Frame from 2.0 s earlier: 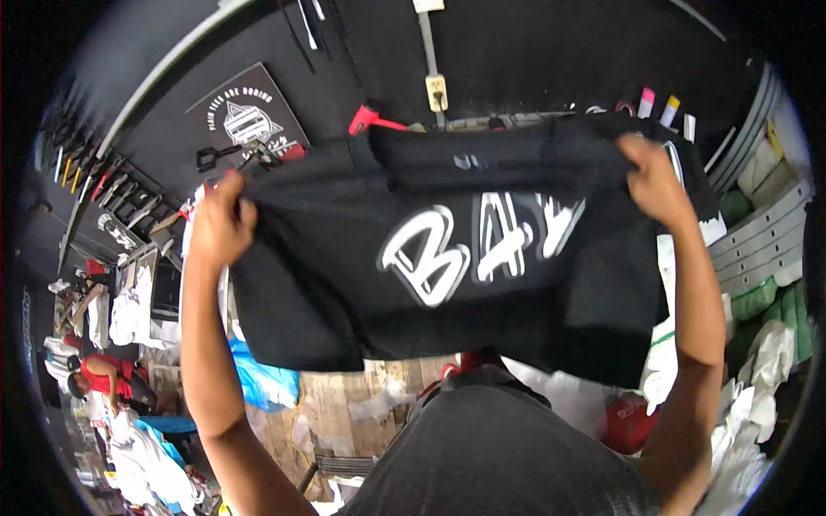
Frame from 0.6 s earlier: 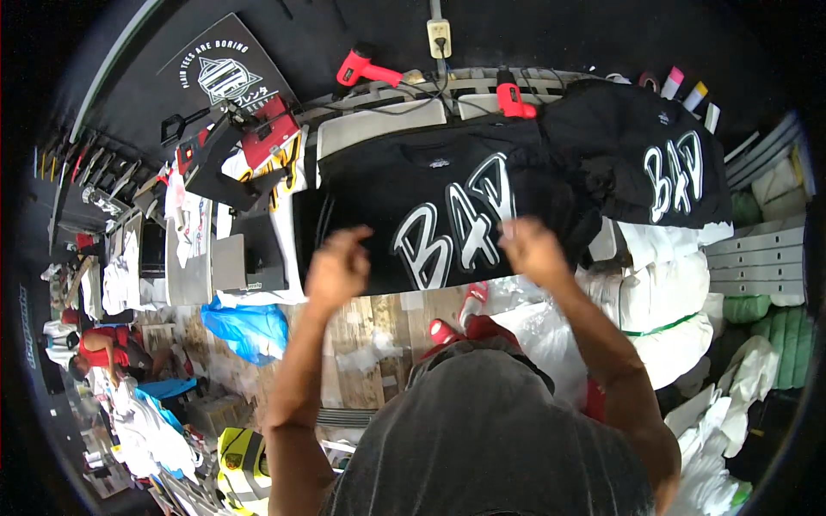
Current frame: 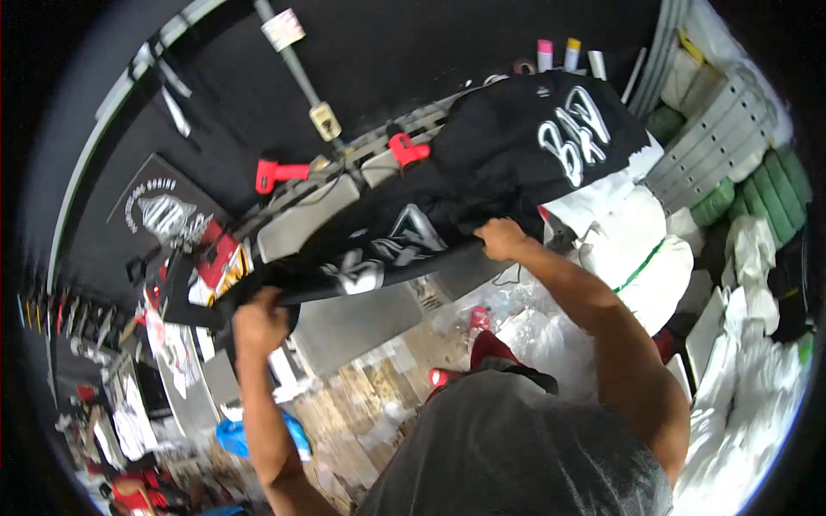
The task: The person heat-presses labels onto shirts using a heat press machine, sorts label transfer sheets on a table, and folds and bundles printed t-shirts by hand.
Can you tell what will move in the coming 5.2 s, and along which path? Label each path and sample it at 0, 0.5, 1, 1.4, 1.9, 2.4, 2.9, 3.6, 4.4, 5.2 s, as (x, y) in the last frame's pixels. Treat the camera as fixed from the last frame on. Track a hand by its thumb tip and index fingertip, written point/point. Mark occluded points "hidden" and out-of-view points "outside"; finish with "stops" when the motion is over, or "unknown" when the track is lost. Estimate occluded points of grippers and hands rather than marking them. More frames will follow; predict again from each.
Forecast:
black t-shirt with white BAD print: (381, 252) (460, 146) (548, 83) (569, 136) stops
bundle of black printed t-shirts: hidden hidden hidden hidden outside outside outside outside outside (656, 487)
white fabric tie strip: hidden hidden hidden hidden outside outside outside outside outside (643, 488)
left hand: (273, 310)/(273, 293) (281, 53)/(283, 42) (508, 128)/(514, 114) (439, 293)/(442, 298) (505, 332)/(514, 335) (554, 431)/(557, 433) (545, 499)/(546, 503) (580, 439)/(582, 444) (592, 466)/(591, 467) (709, 474)/(706, 478)
right hand: (488, 242)/(483, 234) (605, 44)/(598, 32) (678, 98)/(671, 73) (540, 397)/(543, 392) (510, 479)/(514, 473) outside outside outside outside outside

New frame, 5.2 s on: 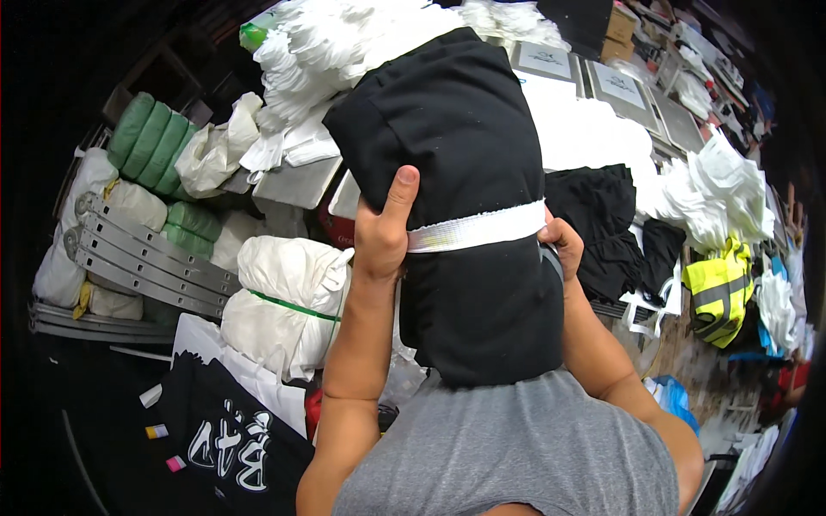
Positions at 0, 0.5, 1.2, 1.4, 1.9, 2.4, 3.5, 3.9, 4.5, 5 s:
bundle of black printed t-shirts: (465, 213) (672, 197) (606, 209) stops
white fabric tie strip: (475, 228) (678, 192) (598, 204) (593, 203) (593, 202) (610, 176) (565, 213) stops
left hand: (409, 162)/(414, 142) (511, 137)/(513, 119) (586, 205)/(578, 188) (584, 206)/(581, 189) (601, 188)/(594, 186) (587, 111)/(589, 118) (394, 304)/(387, 294) (571, 239)/(568, 233) (582, 200)/(582, 190) (560, 211)/(556, 210)
right hand: (545, 231)/(513, 188) (724, 225)/(736, 193) (627, 225)/(624, 208) (624, 214)/(620, 207) (613, 193)/(608, 185) (641, 177)/(638, 170) (641, 203)/(639, 194) (640, 207)/(638, 202) (646, 206)/(644, 199) (642, 217)/(644, 216)

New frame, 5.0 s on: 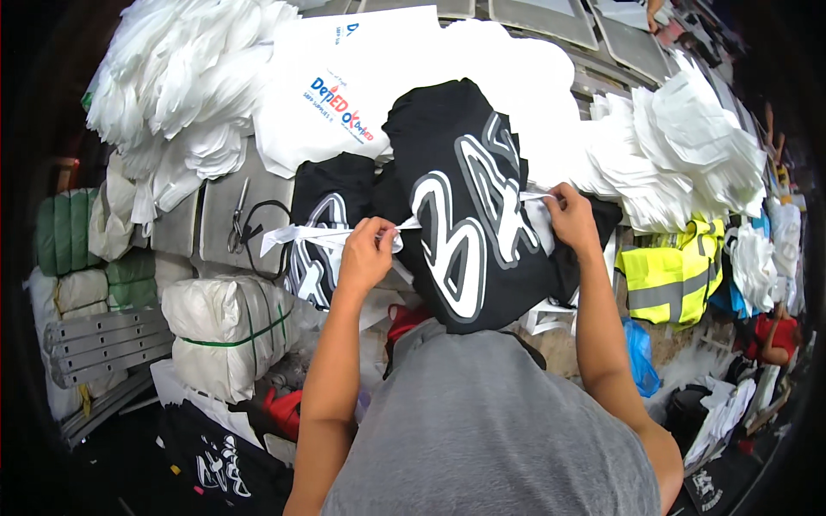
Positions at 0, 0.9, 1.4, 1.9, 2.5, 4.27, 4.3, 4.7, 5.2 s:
bundle of black printed t-shirts: (467, 209) (465, 227) (412, 208) (423, 191) (465, 172) (434, 192) (434, 192) (434, 192) hidden
white fabric tie strip: (408, 226) (380, 240) (380, 240) (380, 240) (380, 240) hidden hidden hidden hidden
left hand: (395, 229)/(392, 228) (438, 341)/(426, 263) (326, 229)/(335, 200) (391, 259)/(349, 191) (414, 219)/(420, 209) (391, 309)/(394, 309) (412, 315)/(415, 314) (609, 358)/(604, 355) (615, 409)/(614, 408)
right hand: (545, 199)/(551, 194) (535, 251)/(536, 217) (452, 254)/(504, 161) (439, 210)/(454, 147) (524, 169)/(520, 162) (531, 371)/(533, 367) (535, 370)/(536, 366) (605, 386)/(605, 381) (586, 497)/(589, 498)

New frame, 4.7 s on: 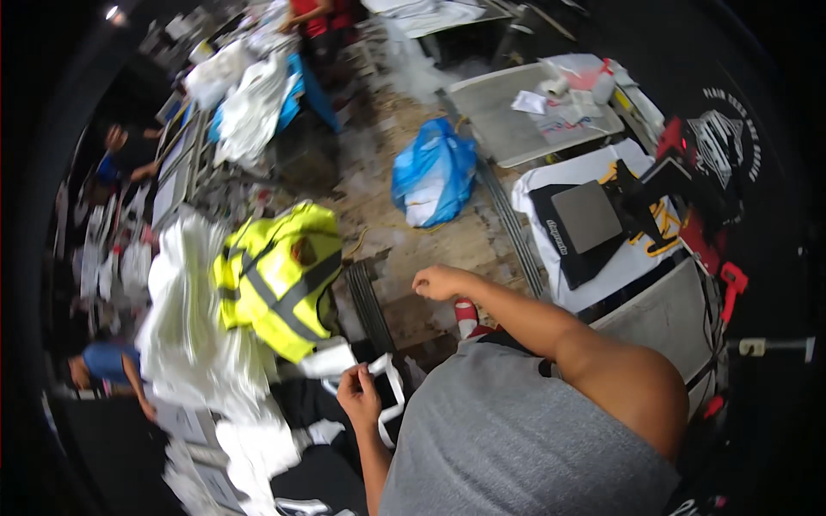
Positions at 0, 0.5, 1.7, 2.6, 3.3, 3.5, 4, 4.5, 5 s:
stack of translucent label transfer sheets: (578, 108) (578, 108) (590, 127) (579, 127) (570, 131) (570, 131) (570, 129) (572, 139) (571, 144)
left hand: (363, 366)/(367, 365) (441, 243)/(443, 241) (426, 157)/(425, 160) (420, 164)/(418, 168) (421, 159)/(420, 163) (424, 158)/(422, 162) (423, 162)/(420, 166) (432, 163)/(429, 168) (445, 160)/(444, 164)
right hand: (419, 287)/(418, 283) (566, 200)/(566, 188) (599, 136)/(609, 142) (584, 130)/(596, 134) (595, 133)/(607, 134) (589, 133)/(597, 129) (573, 126)/(580, 125) (562, 128)/(587, 141) (562, 134)/(579, 145)

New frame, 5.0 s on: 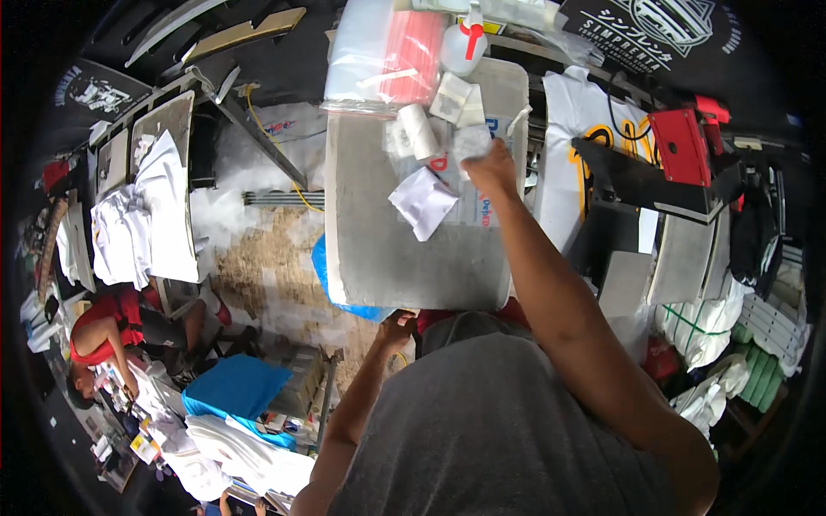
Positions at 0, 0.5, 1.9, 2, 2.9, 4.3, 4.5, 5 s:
stack of translucent label transfer sheets: (472, 144) (479, 177) (480, 202) (481, 203) (439, 229) (403, 228) (408, 218) (424, 204)
left hand: (413, 317)/(412, 314) (440, 243)/(447, 235) (452, 204)/(452, 187) (449, 204)/(454, 187) (425, 230)/(436, 220) (394, 224)/(398, 207) (401, 213)/(404, 189) (411, 199)/(420, 185)
right hand: (465, 159)/(489, 143) (484, 180)/(481, 173) (536, 204)/(517, 183) (533, 204)/(516, 183) (450, 222)/(430, 202) (469, 161)/(490, 137) (476, 157)/(491, 141) (431, 204)/(441, 185)

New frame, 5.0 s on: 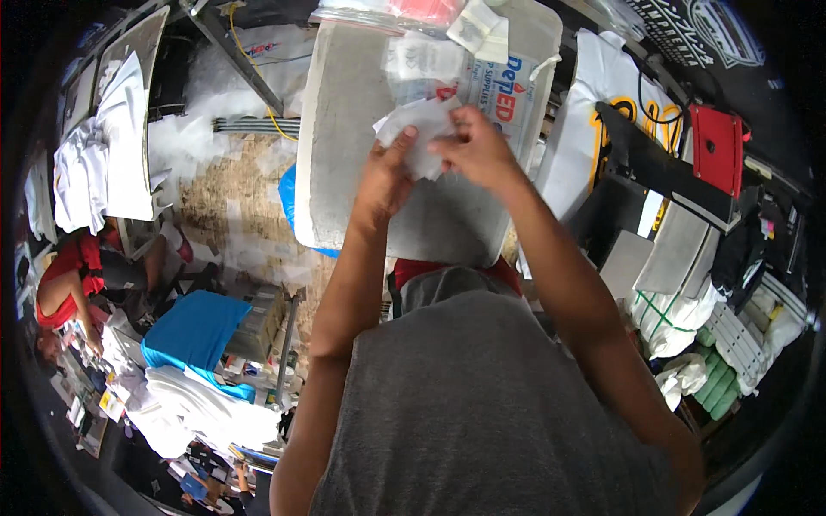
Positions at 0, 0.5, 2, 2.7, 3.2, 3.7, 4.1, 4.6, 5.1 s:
stack of translucent label transfer sheets: (419, 138) (398, 152) (396, 146) (397, 154) (397, 153) (397, 153) (398, 152) (394, 149) (398, 160)
left hand: (407, 129)/(419, 115) (395, 136)/(409, 120) (384, 124)/(399, 109) (388, 131)/(400, 117) (388, 128)/(402, 115) (392, 131)/(403, 115) (391, 131)/(403, 115) (394, 130)/(385, 108) (391, 141)/(395, 118)
right hand: (431, 138)/(444, 118) (436, 75)/(433, 42) (459, 60)/(465, 40) (437, 60)/(437, 45) (441, 61)/(443, 52) (449, 39)/(450, 40) (444, 48)/(446, 48) (411, 167)/(406, 142) (434, 51)/(438, 41)

